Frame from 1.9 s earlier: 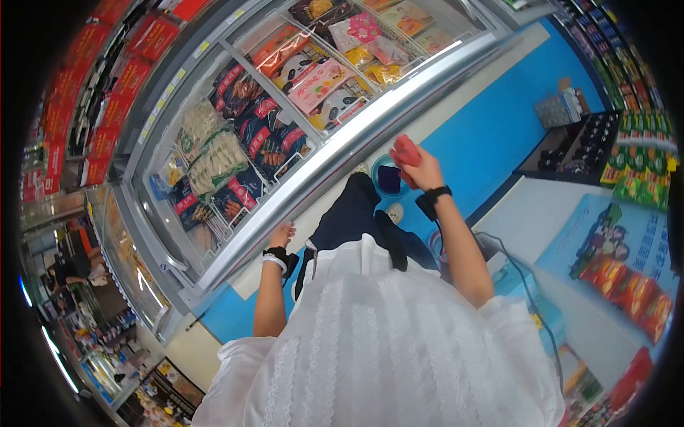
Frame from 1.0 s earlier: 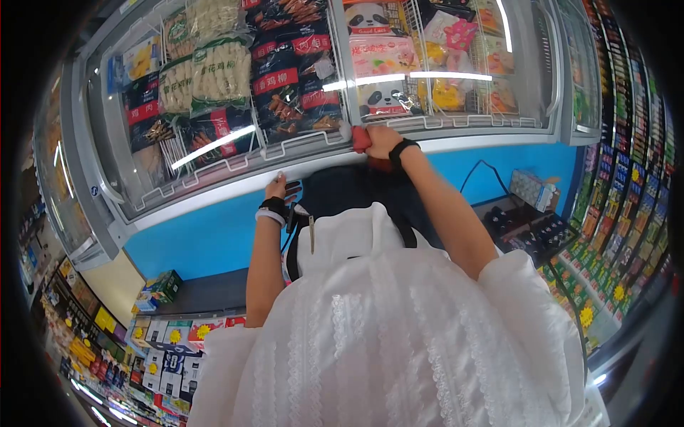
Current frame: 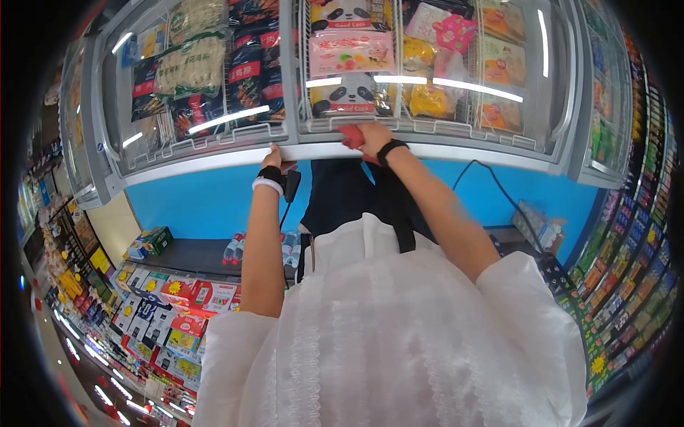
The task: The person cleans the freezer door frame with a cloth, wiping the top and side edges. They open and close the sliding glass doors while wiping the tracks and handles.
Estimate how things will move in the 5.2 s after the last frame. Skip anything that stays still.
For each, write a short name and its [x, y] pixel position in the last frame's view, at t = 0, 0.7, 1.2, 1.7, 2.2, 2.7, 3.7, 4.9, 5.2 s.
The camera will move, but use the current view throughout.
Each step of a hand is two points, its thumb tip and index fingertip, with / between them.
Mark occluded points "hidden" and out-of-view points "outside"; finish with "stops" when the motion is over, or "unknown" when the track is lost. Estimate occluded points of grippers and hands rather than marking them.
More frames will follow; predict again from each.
red cleaning cloth: [352, 137] [297, 138] [412, 139] [464, 144] [299, 142] [478, 146] [558, 160] [530, 170] [519, 171]
left hand: [272, 141]/[283, 153] [274, 141]/[283, 152] [269, 145]/[275, 150] [267, 144]/[272, 146] [264, 145]/[272, 147] [282, 140]/[291, 150] [300, 135]/[309, 143] [521, 145]/[519, 135] [508, 195]/[514, 170]
right hand: [351, 142]/[353, 133] [306, 144]/[308, 138] [425, 147]/[418, 134] [469, 154]/[461, 139] [309, 146]/[310, 141] [486, 151]/[483, 143] [557, 168]/[559, 160] [544, 168]/[525, 146] [517, 160]/[509, 150]

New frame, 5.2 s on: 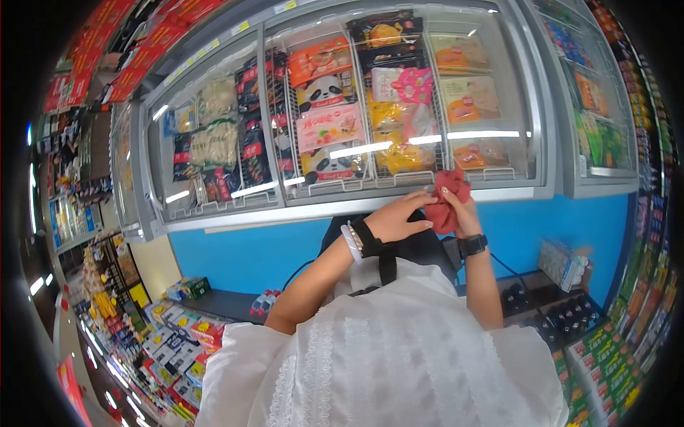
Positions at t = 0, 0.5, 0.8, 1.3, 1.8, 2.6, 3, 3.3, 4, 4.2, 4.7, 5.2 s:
red cleaning cloth: [447, 200] [421, 188] [347, 196] [282, 204] [420, 190] [493, 185] [480, 186] [535, 182] [525, 182] [487, 185] [391, 187] [307, 198]
left hand: [428, 224]/[433, 199] [300, 241]/[300, 237] [281, 226]/[284, 229] [287, 209]/[294, 214] [280, 209]/[291, 215] [353, 202]/[357, 209] [352, 203]/[356, 209] [350, 204]/[353, 210] [350, 203]/[354, 209] [354, 204]/[357, 209] [304, 211]/[309, 217] [311, 214]/[307, 210]
right hand: [447, 189]/[442, 182] [428, 190]/[423, 180] [351, 199]/[347, 192] [290, 208]/[283, 199] [424, 196]/[420, 187] [502, 188]/[495, 180] [490, 190]/[483, 183] [537, 183]/[532, 179] [518, 181]/[518, 180] [484, 183]/[482, 180] [366, 194]/[367, 191] [285, 204]/[286, 203]

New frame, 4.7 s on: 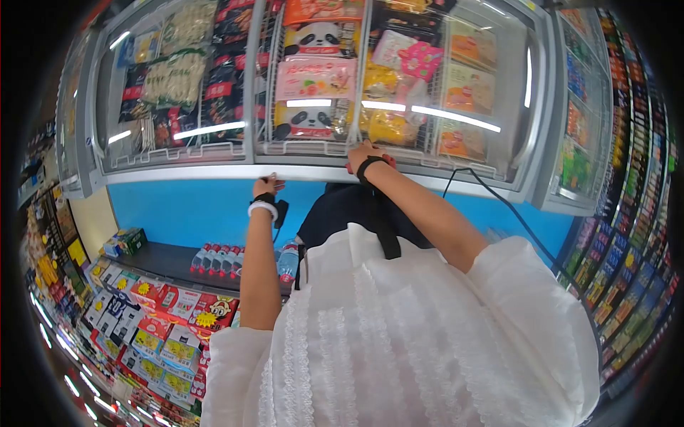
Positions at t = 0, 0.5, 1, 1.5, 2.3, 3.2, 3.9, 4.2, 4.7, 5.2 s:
red cleaning cloth: [383, 161] [282, 157] [376, 159] [479, 181] [524, 189] [559, 199] [559, 215] [553, 223] [579, 224] [583, 238]
left hand: [274, 170]/[277, 177] [279, 173]/[274, 167] [274, 171]/[277, 180] [296, 176]/[280, 177] [428, 143]/[419, 132] [500, 129]/[492, 121] [534, 106]/[528, 106] [559, 52]/[551, 51] [530, 108]/[525, 104] [532, 138]/[522, 138]
right hand: [355, 164]/[354, 160] [255, 160]/[256, 158] [347, 163]/[347, 160] [474, 184]/[470, 180] [514, 191]/[511, 188] [567, 201]/[562, 188] [567, 218]/[560, 204] [562, 222]/[556, 210] [586, 230]/[581, 210] [587, 246]/[583, 225]

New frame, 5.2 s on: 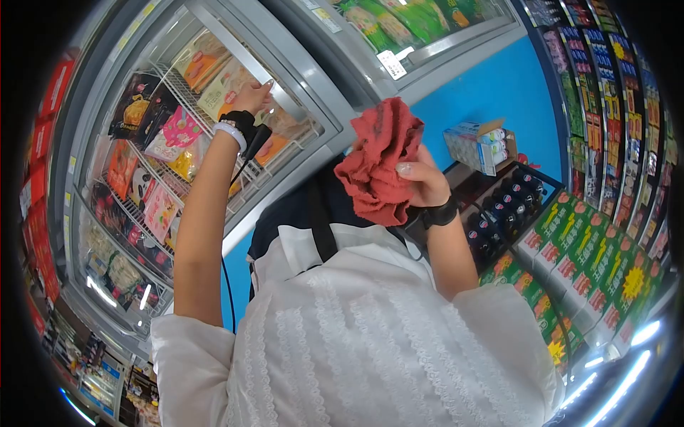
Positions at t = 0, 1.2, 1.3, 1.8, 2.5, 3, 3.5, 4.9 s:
red cleaning cloth: [381, 161] [417, 155] [413, 160] [398, 160] [333, 138] [323, 143] [269, 182] [222, 228]
sliding glass freezer door: [184, 144] [187, 137] [188, 140] [178, 151] [153, 185] [131, 219] [137, 228] [135, 223]
left hand: [273, 81]/[271, 92] [283, 74]/[285, 78] [282, 70]/[280, 74] [257, 89]/[260, 92] [207, 144]/[208, 148] [159, 204]/[166, 210] [153, 210]/[159, 215] [155, 209]/[159, 213]
right hand: [405, 168]/[374, 132] [436, 158]/[420, 135] [428, 160]/[415, 137] [400, 163]/[401, 144] [336, 147]/[338, 133] [327, 153]/[327, 138] [270, 190]/[269, 183] [217, 239]/[214, 232]

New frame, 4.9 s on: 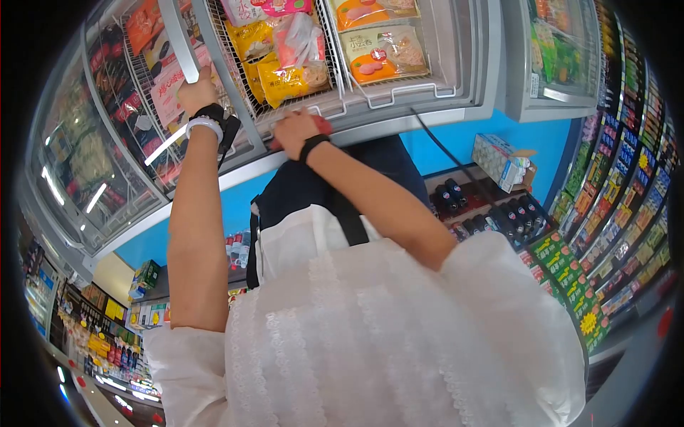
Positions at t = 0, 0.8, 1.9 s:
red cleaning cloth: [299, 131] [386, 112] [270, 147]
sliding glass freezer door: [134, 93] [111, 119] [88, 170]
left hand: [207, 67]/[204, 77] [183, 84]/[185, 93] [133, 131]/[123, 142]
right hand: [286, 142]/[284, 132] [387, 121]/[384, 112] [276, 146]/[273, 143]

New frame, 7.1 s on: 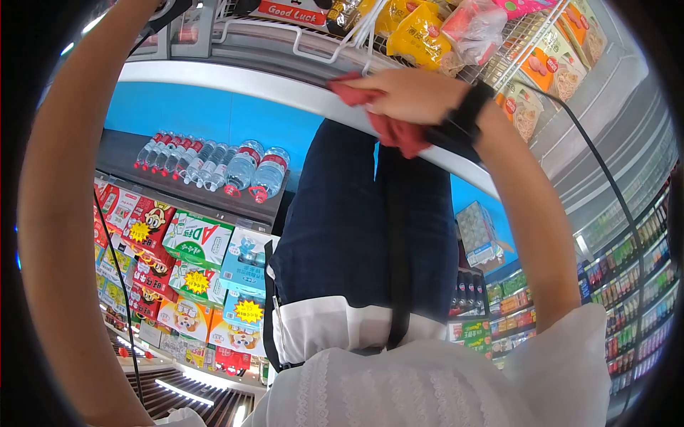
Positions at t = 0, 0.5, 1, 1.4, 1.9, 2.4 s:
red cleaning cloth: hidden hidden [266, 75] [398, 114] [540, 224] [540, 227]
sliding glass freezer door: hidden hidden [180, 27] hidden outside outside

